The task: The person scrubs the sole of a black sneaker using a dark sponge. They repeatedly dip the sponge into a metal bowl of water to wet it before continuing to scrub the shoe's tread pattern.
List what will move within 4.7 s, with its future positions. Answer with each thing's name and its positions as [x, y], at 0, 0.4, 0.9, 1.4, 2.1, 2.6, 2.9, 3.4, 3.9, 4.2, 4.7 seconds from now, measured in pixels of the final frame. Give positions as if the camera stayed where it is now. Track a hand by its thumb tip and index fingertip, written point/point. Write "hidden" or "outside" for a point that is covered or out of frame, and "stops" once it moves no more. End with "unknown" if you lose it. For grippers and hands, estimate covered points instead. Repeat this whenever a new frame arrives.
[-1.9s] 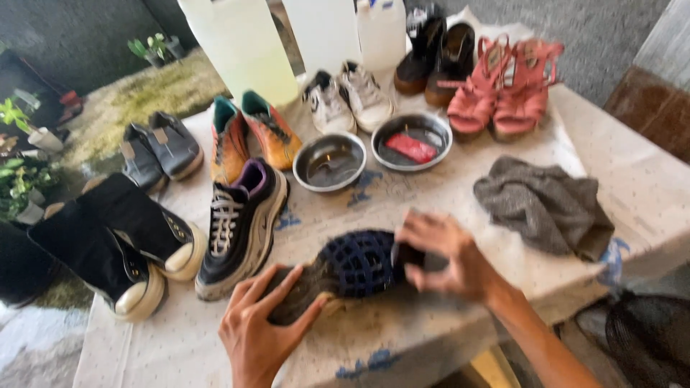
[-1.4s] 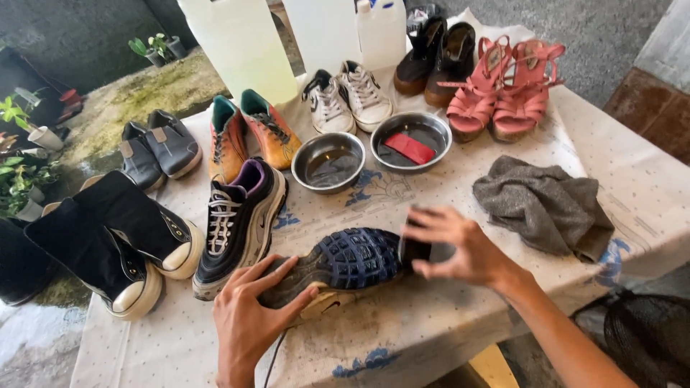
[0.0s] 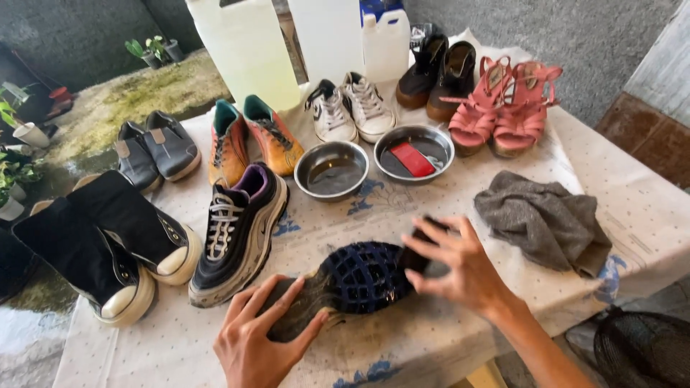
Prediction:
black sneaker with blue tread: [336, 289] [338, 288] [336, 289] [336, 290] [335, 283] [333, 282] [333, 281] [331, 279] stops
dark rectangular scrubbing sponge: [420, 247] [418, 239] [401, 280] [407, 276] [410, 277] [371, 288] [403, 277] [360, 278] [351, 267] [356, 273] [384, 265]
left hand: [322, 307]/[302, 279] [323, 310]/[300, 277] [324, 309]/[300, 275] [325, 308]/[303, 280] [324, 298]/[299, 268] [324, 296]/[299, 265] [323, 292]/[296, 262] [321, 286]/[294, 259] stops
right hand: [407, 279]/[403, 239] [402, 269]/[398, 228] [381, 313]/[390, 263] [381, 295]/[407, 257] [386, 292]/[416, 260] [339, 310]/[372, 266] [367, 292]/[396, 260] [324, 299]/[357, 260] [319, 287]/[346, 251] [325, 297]/[354, 255] [368, 287]/[389, 243]

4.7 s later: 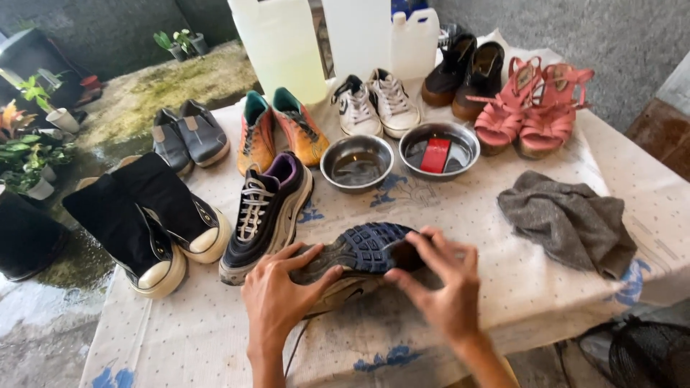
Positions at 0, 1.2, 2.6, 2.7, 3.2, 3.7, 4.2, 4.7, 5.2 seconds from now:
black sneaker with blue tread: [351, 263] [357, 263] [357, 278] [357, 277] [358, 277] [357, 278] [356, 284] stops
dark rectangular scrubbing sponge: [408, 253] [430, 227] [442, 252] [448, 257] [440, 244] [442, 265] [416, 244] [404, 257] [409, 265]
left hand: [342, 269]/[318, 245] [343, 275]/[321, 250] [339, 291]/[322, 261] [341, 292]/[322, 261] [340, 291]/[322, 261] [343, 294]/[325, 262] [344, 299]/[325, 274] [347, 304]/[325, 277] [348, 305]/[326, 280]
right hand: [392, 273]/[414, 233] [428, 253]/[419, 214] [463, 282]/[430, 258] [472, 288]/[438, 263] [457, 277]/[436, 250] [461, 297]/[432, 275] [411, 274]/[402, 238] [403, 296]/[381, 254] [385, 280]/[388, 245]

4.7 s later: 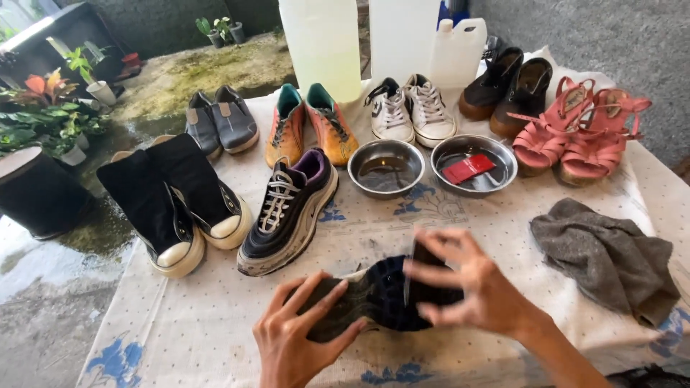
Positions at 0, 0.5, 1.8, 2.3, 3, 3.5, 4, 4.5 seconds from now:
black sneaker with blue tread: [371, 297] [376, 297] [366, 294] [367, 290] [368, 293] [367, 295] [360, 318] [366, 291]
dark rectangular scrubbing sponge: [428, 274] [433, 283] [426, 284] [437, 281] [444, 264] [449, 266] [451, 263] [452, 253]
left hand: [365, 315]/[345, 283] [366, 316]/[347, 287] [367, 311]/[345, 287] [363, 310]/[345, 288] [362, 319]/[342, 294] [362, 330]/[338, 298] [321, 342]/[313, 326] [363, 321]/[342, 284]
right hand: [422, 313]/[405, 267] [406, 294]/[413, 259] [396, 297]/[420, 254] [415, 286]/[439, 250] [418, 280]/[432, 245] [434, 291]/[442, 248] [438, 296]/[442, 246] [436, 289]/[441, 247]

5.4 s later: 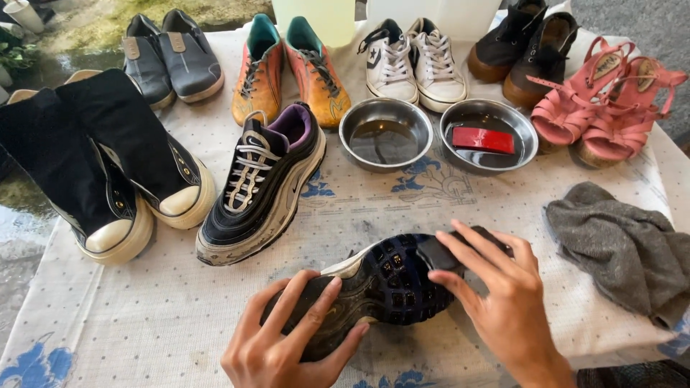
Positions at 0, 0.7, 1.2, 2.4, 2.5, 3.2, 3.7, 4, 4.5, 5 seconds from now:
dark rectangular scrubbing sponge: [461, 250] [453, 274] [454, 274] [464, 291] [450, 279] [453, 281] [464, 295] [463, 304] [456, 284] [447, 272]
right hand: [432, 280]/[441, 236] [463, 321]/[438, 240] [483, 307]/[422, 240] [505, 328]/[423, 255] [484, 318]/[414, 238] [484, 318]/[419, 242] [497, 329]/[425, 259] [492, 345]/[430, 262] [458, 328]/[460, 243] [419, 302]/[460, 242]

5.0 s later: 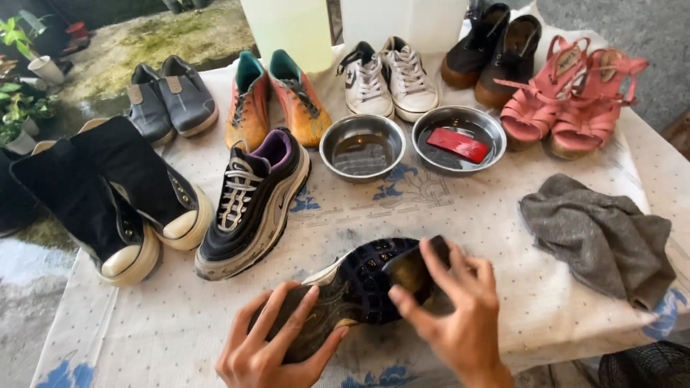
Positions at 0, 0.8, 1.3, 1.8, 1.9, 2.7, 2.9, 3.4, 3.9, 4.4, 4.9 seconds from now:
black sneaker with blue tread: [345, 293] [341, 293] [340, 295] [341, 299] [341, 297] [339, 289] [338, 285] [345, 278] [344, 269] stops
dark rectangular scrubbing sponge: [417, 268] [426, 257] [415, 267] [421, 270] [419, 271] [388, 282] [416, 273] [410, 295] [434, 264] [382, 280] [379, 283]
left hand: [343, 315]/[316, 288] [343, 316]/[314, 289] [344, 320]/[315, 293] [342, 326]/[316, 303] [345, 329]/[317, 304] [339, 303]/[312, 279] [342, 304]/[314, 278] [338, 299]/[310, 265] [331, 285]/[304, 253] stops
right hand: [394, 298]/[427, 240] [398, 282]/[430, 231] [388, 288]/[416, 245] [395, 287]/[429, 246] [391, 289]/[422, 247] [360, 307]/[399, 256] [387, 297]/[424, 250] [387, 319]/[422, 269] [412, 290]/[441, 245] [347, 302]/[386, 257] [343, 298]/[382, 263]

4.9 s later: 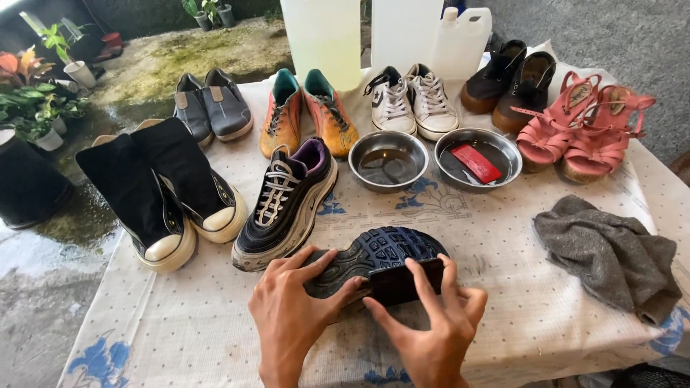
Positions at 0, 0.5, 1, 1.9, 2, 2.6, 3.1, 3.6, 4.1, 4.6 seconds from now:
dark rectangular scrubbing sponge: [405, 281] [403, 279] [387, 281] [403, 281] [408, 279] [436, 281] [445, 270] [436, 270] [460, 259] [449, 265]
left hand: [361, 278]/[334, 250] [361, 275]/[336, 252] [335, 259]/[335, 258] [336, 260]/[334, 256] [336, 259]/[334, 256] [335, 261]/[329, 259] [332, 260]/[329, 254] [336, 259]/[328, 252] [357, 279]/[328, 250] [358, 275]/[330, 250]
right hand: [371, 294]/[409, 263] [365, 297]/[406, 261] [349, 297]/[394, 262] [369, 298]/[409, 261] [374, 304]/[416, 258] [400, 298]/[444, 260] [416, 289]/[460, 247] [409, 293]/[443, 252] [438, 286]/[468, 249] [419, 295]/[457, 250]

